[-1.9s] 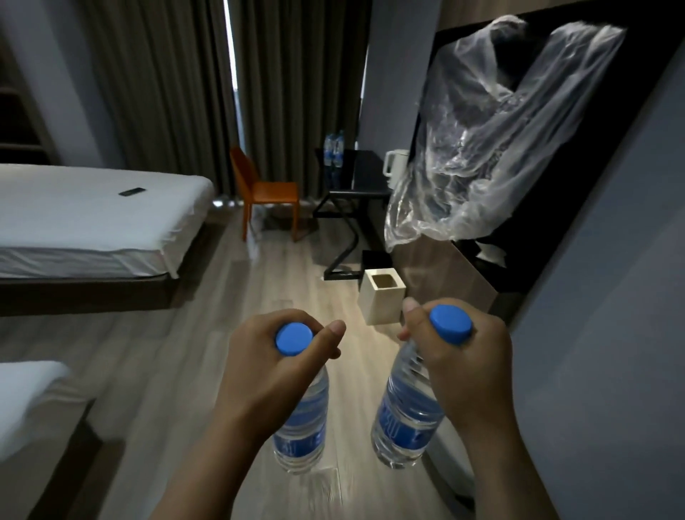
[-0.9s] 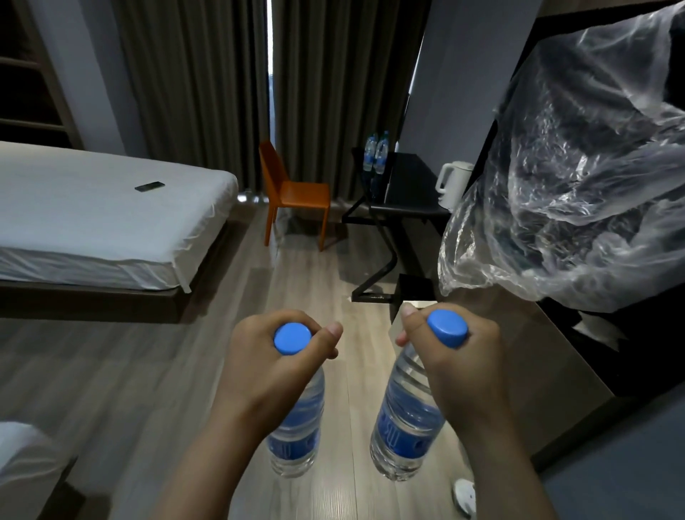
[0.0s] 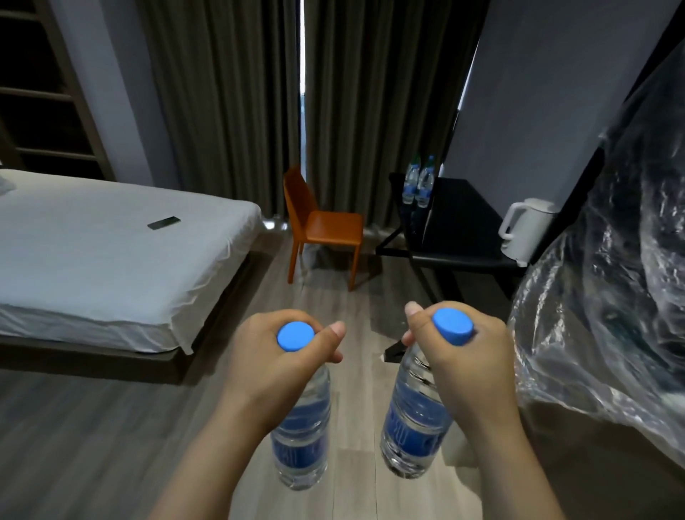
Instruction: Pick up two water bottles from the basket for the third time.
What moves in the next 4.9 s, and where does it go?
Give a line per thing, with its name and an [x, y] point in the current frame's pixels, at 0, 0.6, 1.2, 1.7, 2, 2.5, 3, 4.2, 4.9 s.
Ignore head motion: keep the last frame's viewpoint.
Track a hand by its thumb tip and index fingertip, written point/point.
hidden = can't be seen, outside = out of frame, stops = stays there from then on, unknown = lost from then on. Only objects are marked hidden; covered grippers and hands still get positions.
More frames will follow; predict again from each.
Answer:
blue-capped water bottle: [301, 416] [297, 233] [328, 189] [348, 168] [346, 152] [345, 144] [362, 144] [417, 164] [418, 174]
blue-capped water bottle: [420, 403] [372, 262] [374, 212] [385, 194] [383, 179] [381, 174] [395, 169] [428, 187] [428, 197]
left hand: [342, 323]/[334, 350] [320, 193]/[317, 208] [347, 164]/[341, 172] [362, 147]/[358, 157] [361, 135]/[357, 144] [358, 131]/[355, 139] [377, 134]/[372, 140] [428, 166]/[422, 167] [427, 177]/[425, 177]
right hand: [411, 306]/[413, 339] [360, 190]/[360, 208] [369, 155]/[370, 169] [381, 146]/[380, 155] [377, 136]/[377, 145] [378, 133]/[377, 141] [394, 134]/[393, 139] [431, 157]/[430, 158] [431, 170]/[431, 168]

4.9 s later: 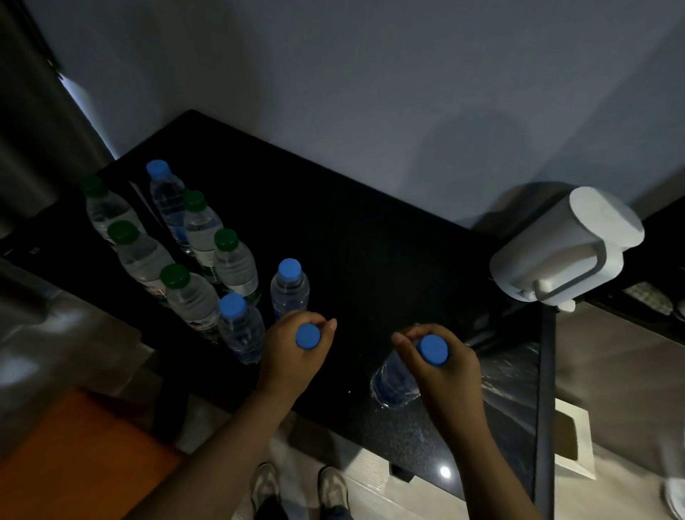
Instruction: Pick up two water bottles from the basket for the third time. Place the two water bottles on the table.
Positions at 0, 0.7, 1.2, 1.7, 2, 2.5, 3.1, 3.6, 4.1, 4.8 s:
blue-capped water bottle: [303, 347] [304, 347] [303, 344] [302, 343] [311, 338] [312, 365] hidden hidden hidden hidden
blue-capped water bottle: [401, 376] [364, 325] [354, 315] [355, 313] [355, 313] [355, 313] [355, 313] hidden hidden hidden
left hand: [333, 323]/[326, 330] [328, 325]/[311, 312] [326, 323]/[311, 314] [330, 329]/[322, 329] [338, 332]/[329, 296] [461, 460]/[475, 414] outside outside outside unknown
right hand: [396, 344]/[403, 344] [356, 295]/[362, 288] [343, 292]/[349, 281] [374, 326]/[382, 292] [405, 378]/[409, 357] [497, 507]/[507, 472] outside outside outside unknown

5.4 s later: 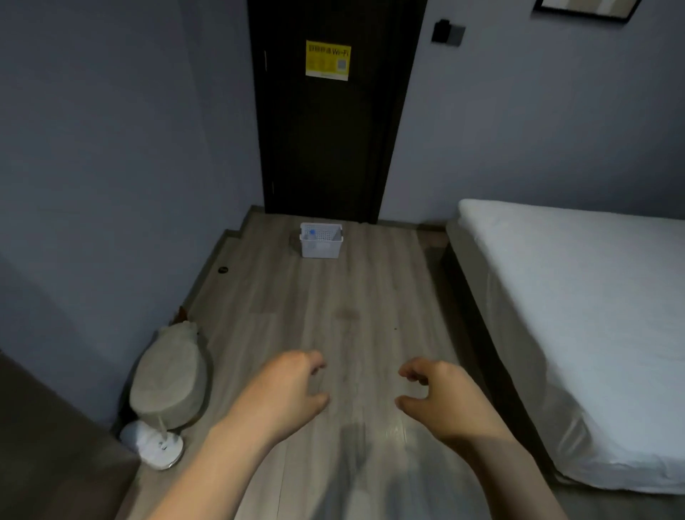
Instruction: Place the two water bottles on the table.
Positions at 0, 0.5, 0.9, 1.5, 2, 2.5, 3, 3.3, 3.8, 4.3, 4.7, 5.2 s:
blue-capped water bottle: [311, 235] [311, 235] [311, 235] [311, 235] [311, 235] [311, 235] [311, 235] [311, 235] [311, 235] [310, 235] [310, 231] [307, 194]
left hand: [333, 383]/[332, 352] [360, 262]/[356, 251] [365, 217]/[363, 210] [333, 169]/[330, 167] [325, 148]/[324, 146] [315, 139]/[316, 135] [297, 148]/[294, 154] [293, 173]/[288, 174] [293, 215]/[290, 216] [293, 229]/[290, 230] [292, 224]/[289, 226] [291, 188]/[287, 190]
right hand: [395, 396]/[396, 363] [396, 267]/[397, 254] [396, 218]/[395, 210] [359, 172]/[359, 168] [348, 151]/[348, 149] [337, 145]/[337, 145] [320, 155]/[321, 156] [314, 173]/[315, 173] [311, 215]/[312, 214] [311, 232]/[312, 230] [310, 229]/[312, 226] [308, 192]/[308, 188]

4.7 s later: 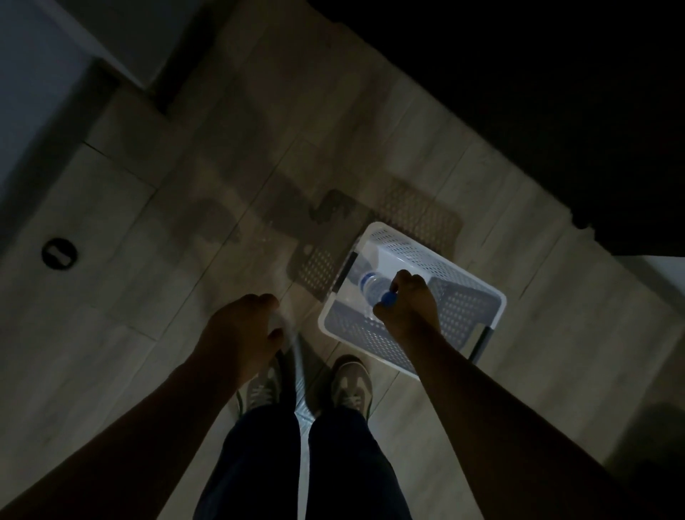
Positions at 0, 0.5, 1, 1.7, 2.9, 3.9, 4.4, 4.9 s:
blue-capped water bottle: [378, 291] [436, 370] hidden hidden hidden hidden hidden hidden
left hand: [287, 322]/[280, 300] [262, 468]/[235, 366] unknown
right hand: [375, 305]/[394, 282] [461, 446]/[494, 372] unknown

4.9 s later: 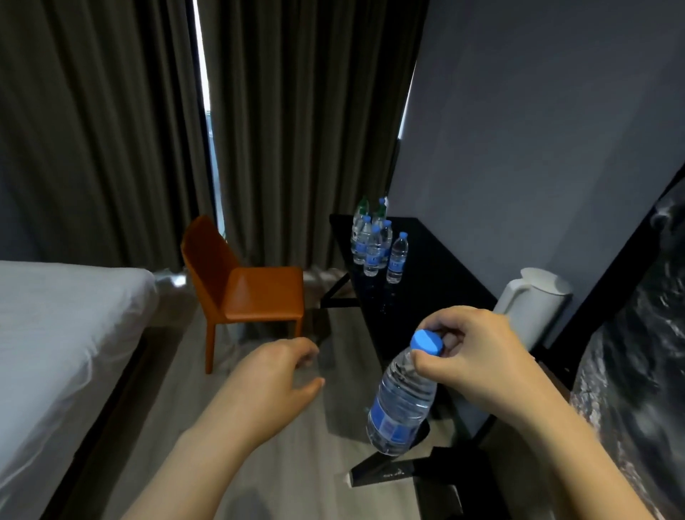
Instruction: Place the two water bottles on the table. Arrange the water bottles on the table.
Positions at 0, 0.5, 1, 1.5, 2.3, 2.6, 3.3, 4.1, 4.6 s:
blue-capped water bottle: [404, 397] [387, 302] [371, 277] [367, 272] [382, 288] [381, 291] [385, 292] [385, 292] hidden
left hand: [331, 375]/[329, 344] [336, 271]/[337, 258] [330, 238]/[330, 234] [327, 229]/[330, 225] [346, 235]/[349, 234] [348, 235]/[351, 235] [346, 218]/[352, 219] [372, 192]/[377, 190] [370, 188]/[374, 187]
right hand: [415, 360]/[416, 346] [388, 262]/[392, 257] [366, 237]/[369, 234] [359, 232]/[362, 227] [379, 252]/[381, 247] [376, 254]/[380, 250] [377, 228]/[383, 225] [398, 194]/[401, 193] [388, 188]/[391, 188]

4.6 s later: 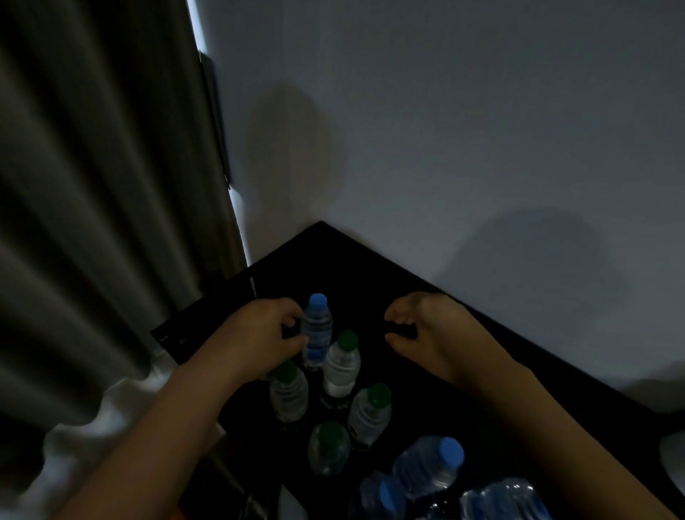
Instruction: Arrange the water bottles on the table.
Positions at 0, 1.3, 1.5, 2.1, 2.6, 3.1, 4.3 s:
green-capped water bottle: hidden [273, 340] [271, 333] [275, 285] [295, 242] [326, 217] [338, 218]
green-capped water bottle: [341, 368] [330, 353] [335, 348] [351, 310] [343, 273] [346, 250] [352, 227]
left hand: [307, 337]/[305, 311] [266, 323]/[272, 309] [265, 315]/[267, 301] [277, 257]/[273, 245] [296, 217]/[293, 205] [327, 194]/[327, 184] [342, 193]/[341, 187]
right hand: [386, 333]/[382, 312] [337, 341]/[348, 333] [343, 339]/[349, 329] [357, 297]/[362, 289] [354, 262]/[360, 256] [355, 242]/[359, 236] [362, 214]/[367, 211]

